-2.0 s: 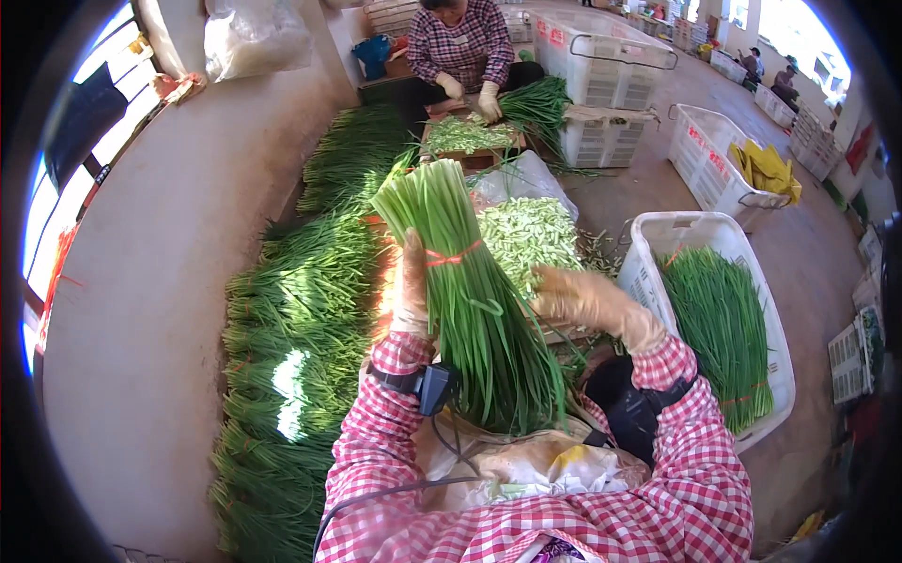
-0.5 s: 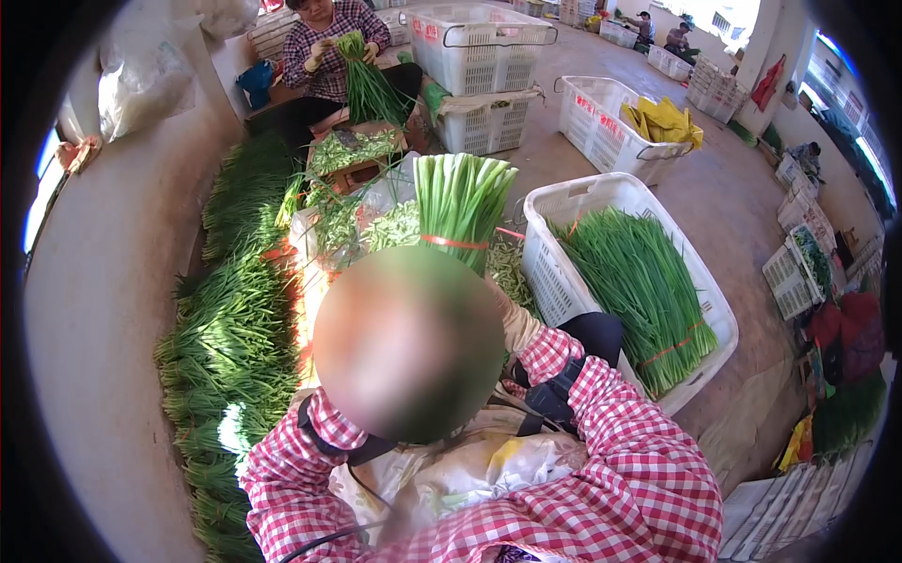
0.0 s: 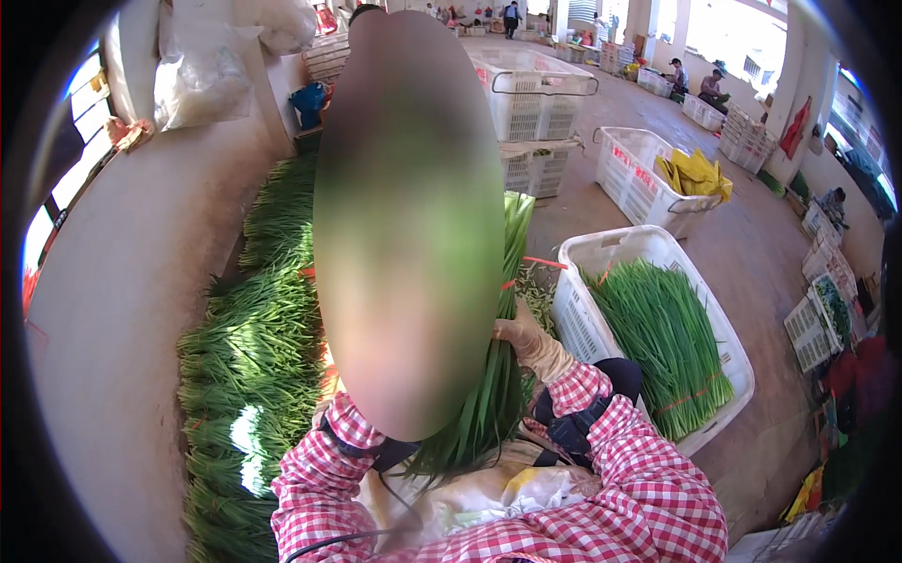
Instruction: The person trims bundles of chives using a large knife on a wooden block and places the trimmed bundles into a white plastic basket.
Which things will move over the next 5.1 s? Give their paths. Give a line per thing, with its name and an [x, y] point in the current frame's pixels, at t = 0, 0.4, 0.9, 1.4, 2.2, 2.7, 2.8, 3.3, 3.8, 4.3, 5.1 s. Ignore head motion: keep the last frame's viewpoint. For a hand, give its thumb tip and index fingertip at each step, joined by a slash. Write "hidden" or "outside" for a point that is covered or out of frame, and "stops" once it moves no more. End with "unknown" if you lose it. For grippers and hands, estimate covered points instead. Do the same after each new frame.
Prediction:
chive bundle with red tie: [496, 352] [430, 339] [401, 374] [413, 357] [428, 368] [408, 364] [404, 362] [485, 332] [473, 346] [437, 326] [396, 366]
left hand: [489, 321]/[450, 260] [391, 314]/[412, 298] [339, 346]/[394, 317] [379, 338]/[389, 310] [430, 374]/[422, 328] [406, 337]/[397, 319] [401, 316]/[393, 307] [471, 335]/[473, 300] [472, 313]/[475, 303] [366, 258]/[378, 255] [321, 320]/[328, 311]
right hand: [488, 325]/[466, 294] [434, 374]/[454, 294] [462, 447]/[423, 386] [459, 325]/[453, 302] [455, 316]/[461, 304] [644, 136]/[649, 136] [565, 226]/[579, 197] [488, 340]/[477, 312] [489, 359]/[460, 328] [489, 333]/[493, 266] [435, 371]/[456, 364]

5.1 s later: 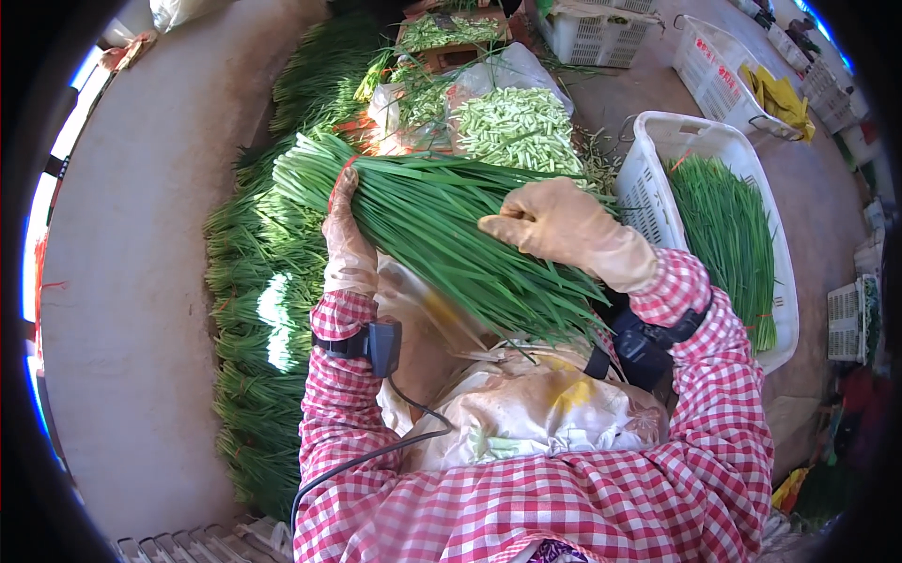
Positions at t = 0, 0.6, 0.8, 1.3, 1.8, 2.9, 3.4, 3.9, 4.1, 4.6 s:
chive bundle with red tie: [437, 225] [430, 248] [427, 247] [438, 263] [436, 232] [558, 117] [720, 183] [842, 199] [781, 241] [701, 301]
left hand: [348, 172]/[357, 161] [330, 197]/[344, 186] [318, 215]/[333, 206] [327, 225]/[338, 214] [315, 219]/[330, 209] [565, 200]/[527, 102] [658, 362]/[721, 160] [512, 230]/[519, 171] [423, 229]/[408, 204] [424, 225]/[417, 228]
right hand: [485, 235]/[512, 228] [488, 183]/[488, 182] [505, 217]/[497, 137] [489, 212]/[473, 159] [580, 168]/[574, 151] [488, 255]/[543, 124] [592, 253]/[620, 139] [807, 233]/[853, 200] [771, 278]/[811, 234] [686, 317]/[705, 300]

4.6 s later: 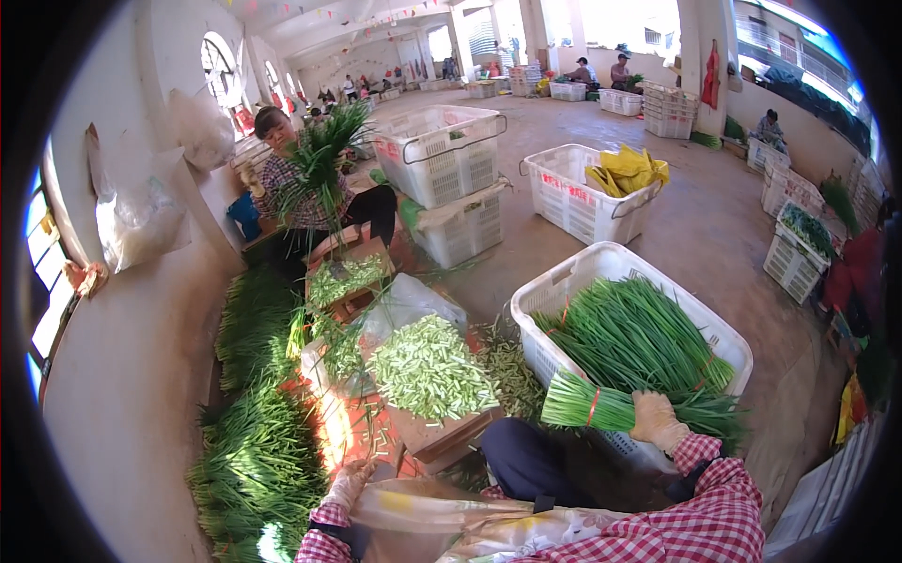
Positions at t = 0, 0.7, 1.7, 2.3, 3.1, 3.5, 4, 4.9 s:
chive bundle with red tie: [634, 411] [636, 413] [647, 388] [618, 321] [607, 337] [628, 321] [628, 321] hidden
left hand: [380, 464]/[377, 467] [388, 470]/[379, 470] [362, 480]/[359, 480] [354, 490]/[352, 493] [334, 550]/[328, 547] outside outside outside
right hand: [634, 428]/[642, 403] [635, 433]/[646, 402] [658, 402]/[665, 378] [611, 336]/[620, 327] [597, 341]/[604, 336] [631, 363]/[633, 340] [657, 334]/[664, 334] [473, 501]/[475, 497]

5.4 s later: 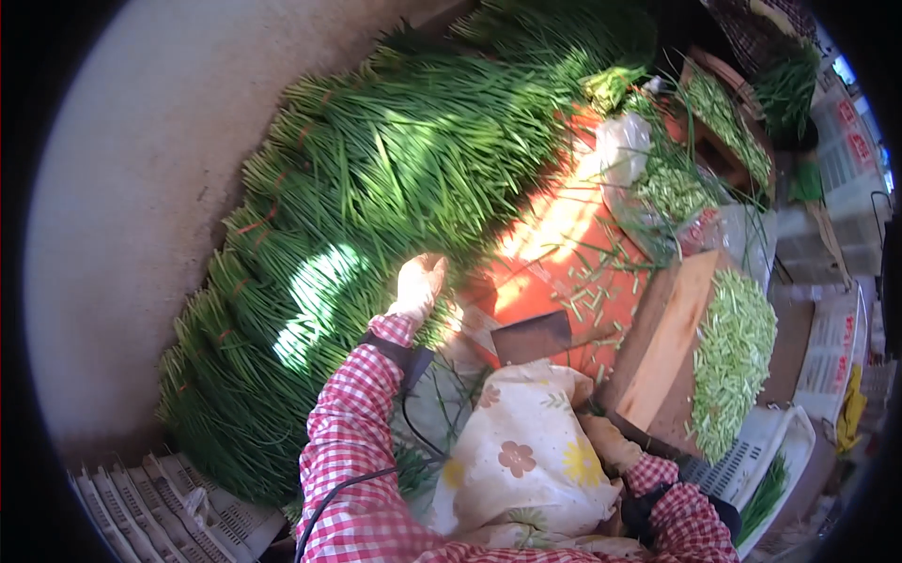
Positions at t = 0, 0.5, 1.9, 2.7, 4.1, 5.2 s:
chive bundle with red tie: [409, 148] [402, 119] [426, 196] [680, 510] outside outside
left hand: [440, 256]/[435, 254] [375, 106]/[360, 101] [391, 341]/[353, 206] outside outside/[564, 557] outside
right hand: [568, 431]/[569, 423] [578, 452]/[576, 444] [708, 422]/[716, 387] outside/[734, 540] outside outside

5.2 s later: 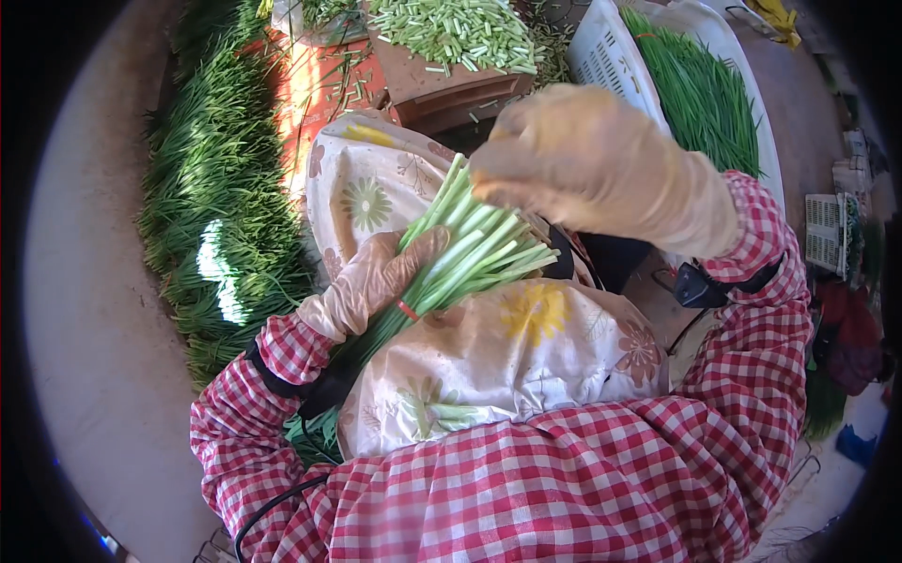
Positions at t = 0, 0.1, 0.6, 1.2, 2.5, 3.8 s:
chive bundle with red tie: [411, 303] [411, 299] [414, 304] [383, 286] [387, 295] [377, 300]
left hand: [444, 230]/[451, 272] [442, 226]/[447, 271] [453, 239]/[451, 281] [407, 266]/[401, 236] [394, 268]/[394, 240] [380, 284]/[374, 252]
right hand: [500, 207]/[493, 190] [474, 232]/[482, 224] [519, 232]/[521, 223] [485, 207]/[483, 166] [454, 241]/[475, 191] [466, 167]/[474, 158]

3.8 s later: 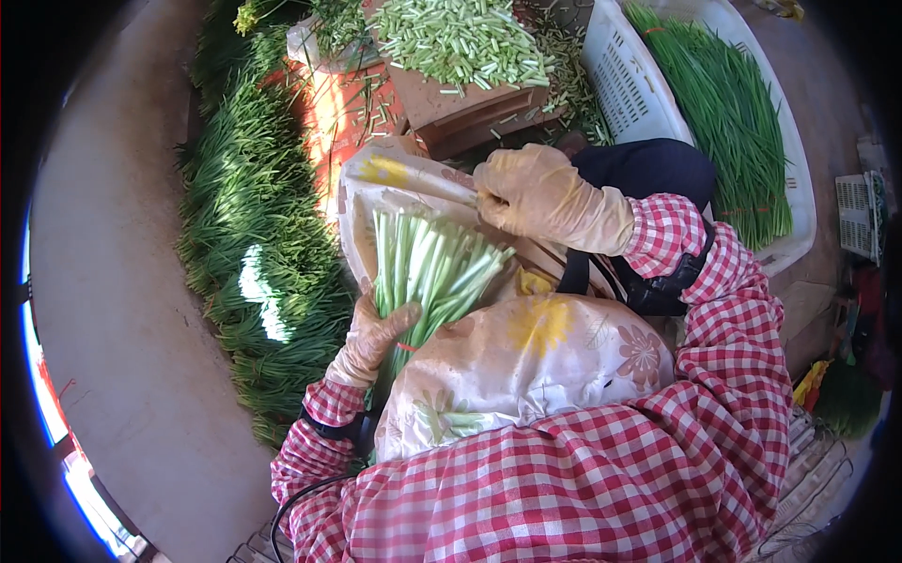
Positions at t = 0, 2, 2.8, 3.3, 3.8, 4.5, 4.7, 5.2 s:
chive bundle with red tie: [411, 324] [323, 317] [363, 310] [353, 295] [338, 298] [405, 127] [389, 146] [394, 147]
large cleaver knife: hidden hidden [482, 30] [476, 40] [484, 38] outside [449, 15] [466, 35]
left hand: [413, 310]/[407, 279] [290, 313]/[323, 289] [395, 241]/[358, 187] [432, 244]/[329, 191] [327, 214]/[319, 199] [472, 113]/[433, 82] [466, 96]/[431, 64] [489, 123]/[422, 68]
right hand: [482, 202]/[490, 191] [374, 179]/[370, 177] [523, 42]/[535, 32] [513, 58]/[528, 55] [511, 73]/[522, 71] [593, 52]/[602, 57] [523, 53]/[539, 56] [521, 66]/[536, 66]

